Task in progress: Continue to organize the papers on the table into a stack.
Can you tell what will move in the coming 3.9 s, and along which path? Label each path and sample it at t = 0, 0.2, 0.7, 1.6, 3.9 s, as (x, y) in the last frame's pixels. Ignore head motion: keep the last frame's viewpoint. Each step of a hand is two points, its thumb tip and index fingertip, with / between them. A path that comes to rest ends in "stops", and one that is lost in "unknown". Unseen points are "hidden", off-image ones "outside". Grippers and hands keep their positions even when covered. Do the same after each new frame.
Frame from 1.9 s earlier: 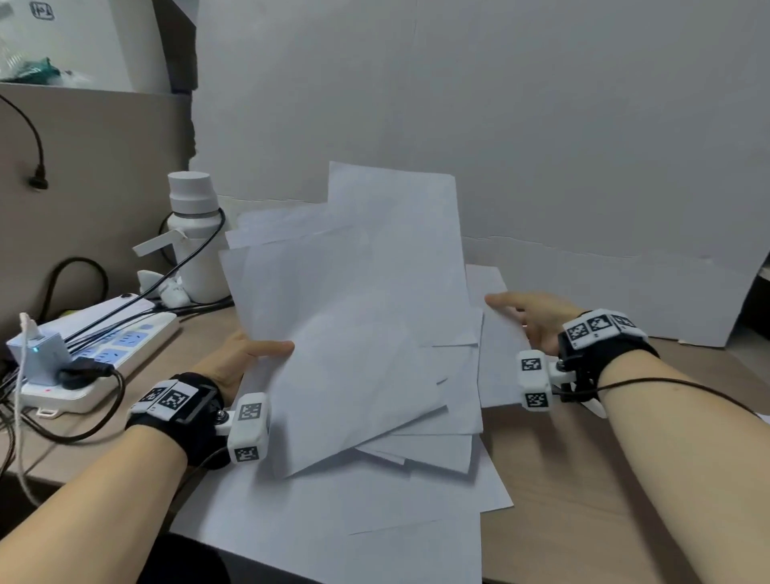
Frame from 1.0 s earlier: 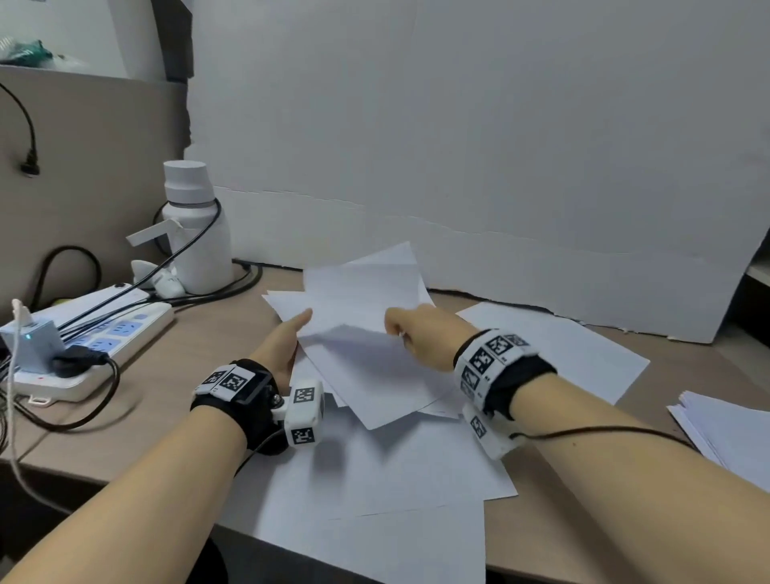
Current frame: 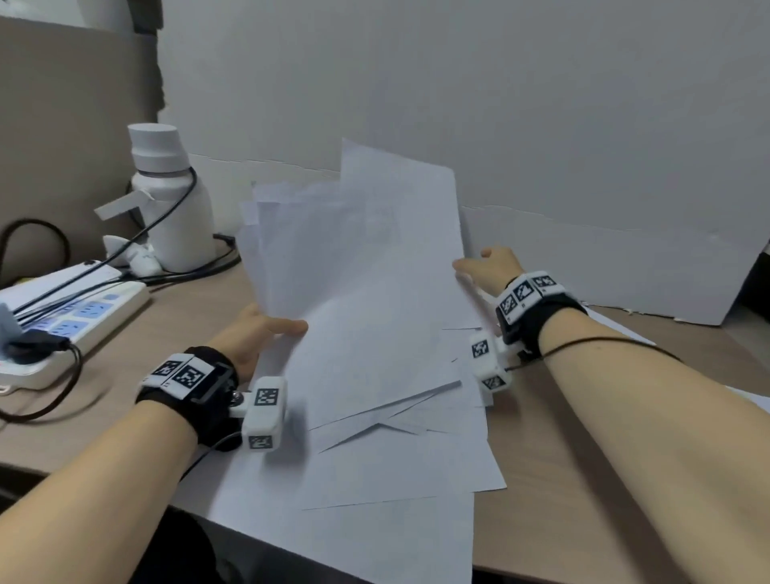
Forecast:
bundle of white paper sheets: (367, 307) (372, 310) (390, 298) (401, 320) (381, 338)
left hand: (305, 334)/(305, 313) (309, 336)/(307, 317) (323, 333)/(330, 318) (318, 353)/(319, 346) (319, 324)/(320, 297)
right hand: (457, 265)/(474, 266) (456, 259)/(461, 261) (488, 201)/(479, 211) (517, 213)/(509, 204) (484, 301)/(487, 300)

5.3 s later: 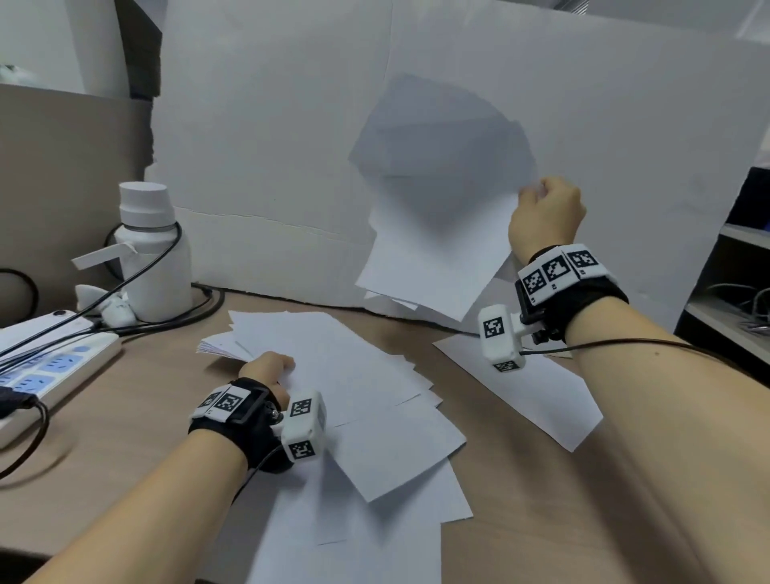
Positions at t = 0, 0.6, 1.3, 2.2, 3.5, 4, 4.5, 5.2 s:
bundle of white paper sheets: (343, 385) (366, 362) (355, 375) (356, 392) (359, 376) (346, 377) (348, 349) (404, 212)
left hand: (298, 365)/(288, 371) (327, 351)/(331, 358) (308, 363)/(317, 365) (302, 387)/(307, 385) (326, 364)/(333, 374) (297, 379)/(297, 365) (304, 348)/(307, 341) (369, 227)/(361, 216)
right hand: (536, 196)/(538, 210) (431, 383)/(429, 379) (445, 385)/(437, 377) (447, 354)/(451, 357) (438, 399)/(443, 397) (458, 367)/(458, 374) (393, 291)/(390, 284) (442, 244)/(447, 256)

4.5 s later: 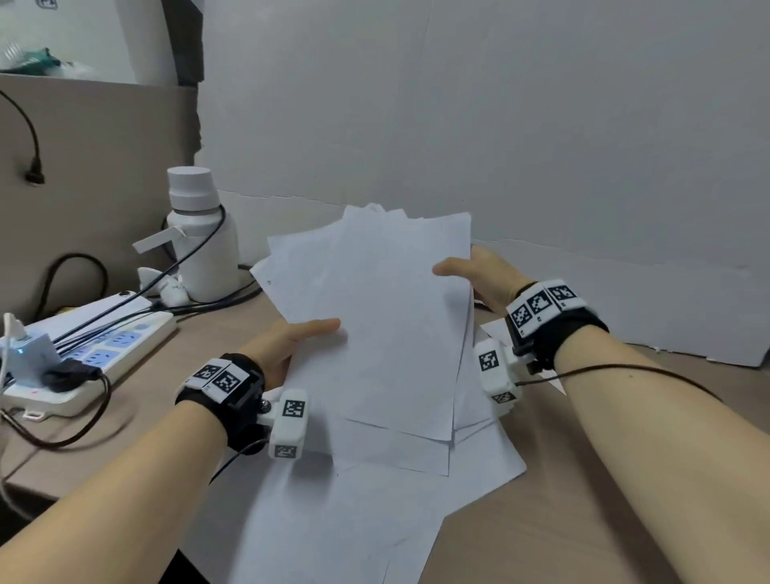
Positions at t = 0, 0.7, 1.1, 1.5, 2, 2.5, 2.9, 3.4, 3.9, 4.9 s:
bundle of white paper sheets: (385, 331) (441, 183) (440, 223) (443, 255) (439, 223) (446, 263) (397, 195) (437, 229) (419, 296) (424, 290)
left hand: (340, 329)/(344, 322) (406, 200)/(397, 188) (409, 226)/(405, 201) (416, 250)/(414, 221) (408, 211)/(404, 195) (411, 246)/(408, 221) (360, 214)/(348, 205) (349, 247)/(324, 239) (368, 272)/(353, 245) (377, 256)/(362, 215)
right hand: (433, 269)/(430, 262) (488, 216)/(494, 230) (490, 244)/(498, 229) (501, 233)/(531, 214) (484, 245)/(497, 230) (494, 254)/(505, 238) (489, 264)/(493, 258) (502, 254)/(508, 246) (493, 294)/(491, 278) (502, 267)/(508, 226)

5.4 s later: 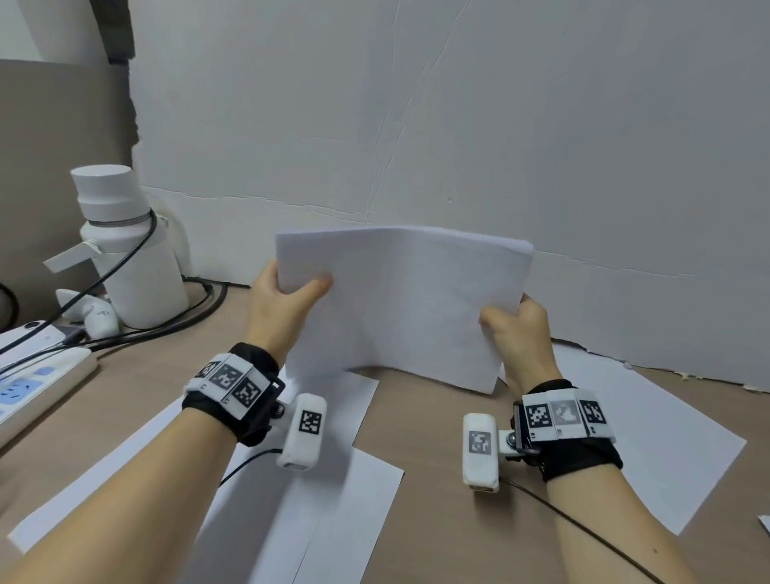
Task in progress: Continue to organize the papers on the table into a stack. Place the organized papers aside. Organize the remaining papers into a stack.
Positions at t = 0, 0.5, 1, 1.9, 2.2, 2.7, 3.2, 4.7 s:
bundle of white paper sheets: (401, 305) (399, 306) (411, 263) (629, 303) outside outside outside hidden
single white paper sheet: (644, 427) (644, 427) (644, 427) (644, 427) (644, 427) (644, 427) (640, 442) (460, 505)
few overlapping white paper sheets: (271, 488) (271, 488) (271, 488) (271, 488) (271, 488) (271, 488) (271, 488) (328, 561)
left hand: (328, 278)/(316, 260) (315, 316)/(319, 294) (311, 251)/(300, 224) (550, 380)/(553, 311) outside outside/(637, 542) (718, 544)/(659, 462) (313, 482)/(290, 415)
right hand: (485, 320)/(479, 308) (473, 343)/(468, 334) (495, 317)/(490, 317) outside outside outside outside (459, 555)/(473, 479)

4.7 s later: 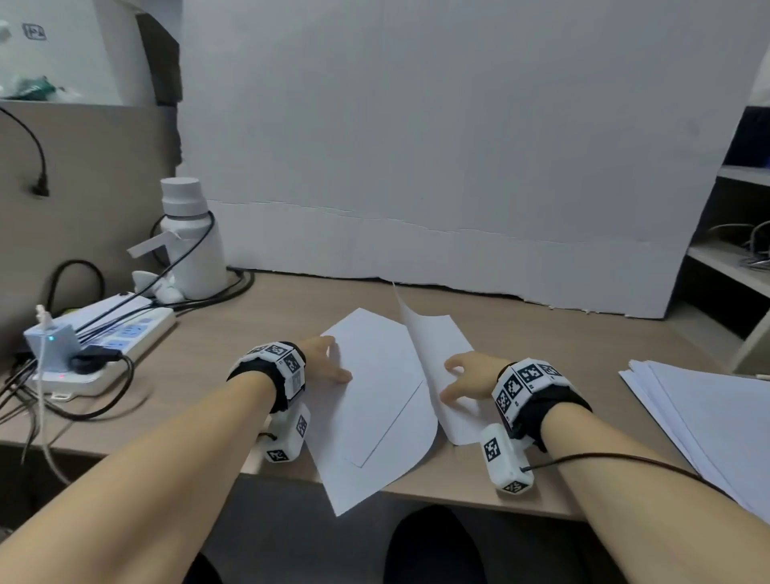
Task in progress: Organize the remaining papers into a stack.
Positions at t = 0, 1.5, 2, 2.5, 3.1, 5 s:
thick stack of white paper: (710, 427) (710, 427) (710, 427) (710, 427) (710, 427) outside
single white paper sheet: (443, 367) (424, 385) (408, 397) hidden hidden hidden
few overlapping white paper sheets: (367, 403) (352, 388) (379, 409) (401, 392) (419, 356) outside
left hand: (349, 372)/(325, 342) (304, 350)/(283, 329) (325, 375)/(314, 391) (357, 340)/(334, 359) (359, 349)/(359, 337) (741, 409)/(706, 393)
right hand: (444, 393)/(450, 363) (445, 388)/(472, 375) (429, 409)/(451, 397) (431, 418)/(451, 384) (440, 368)/(481, 341) outside

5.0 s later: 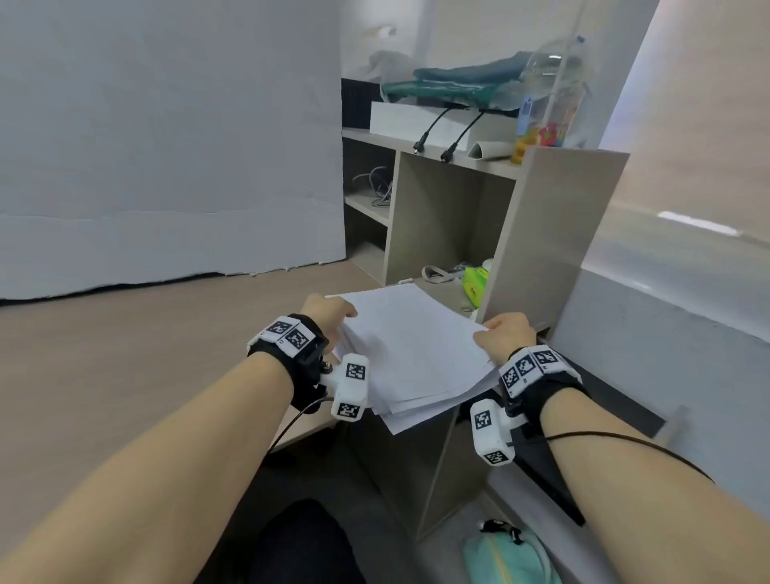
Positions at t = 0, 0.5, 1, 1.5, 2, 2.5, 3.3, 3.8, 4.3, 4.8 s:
thick stack of white paper: (411, 358) (397, 356) (382, 359) (336, 331) (56, 211) outside outside outside outside outside
left hand: (352, 313)/(341, 309) (340, 337)/(328, 334) (326, 337)/(321, 339) (292, 319)/(274, 330) (31, 226)/(26, 206) outside outside outside outside outside
right hand: (477, 340)/(479, 343) (455, 376)/(465, 388) (419, 373)/(414, 381) (386, 330)/(381, 328) (180, 272)/(173, 261) (56, 224)/(71, 204) (36, 205)/(50, 190) (34, 199)/(51, 170) (25, 182)/(60, 161) (34, 177)/(44, 158)

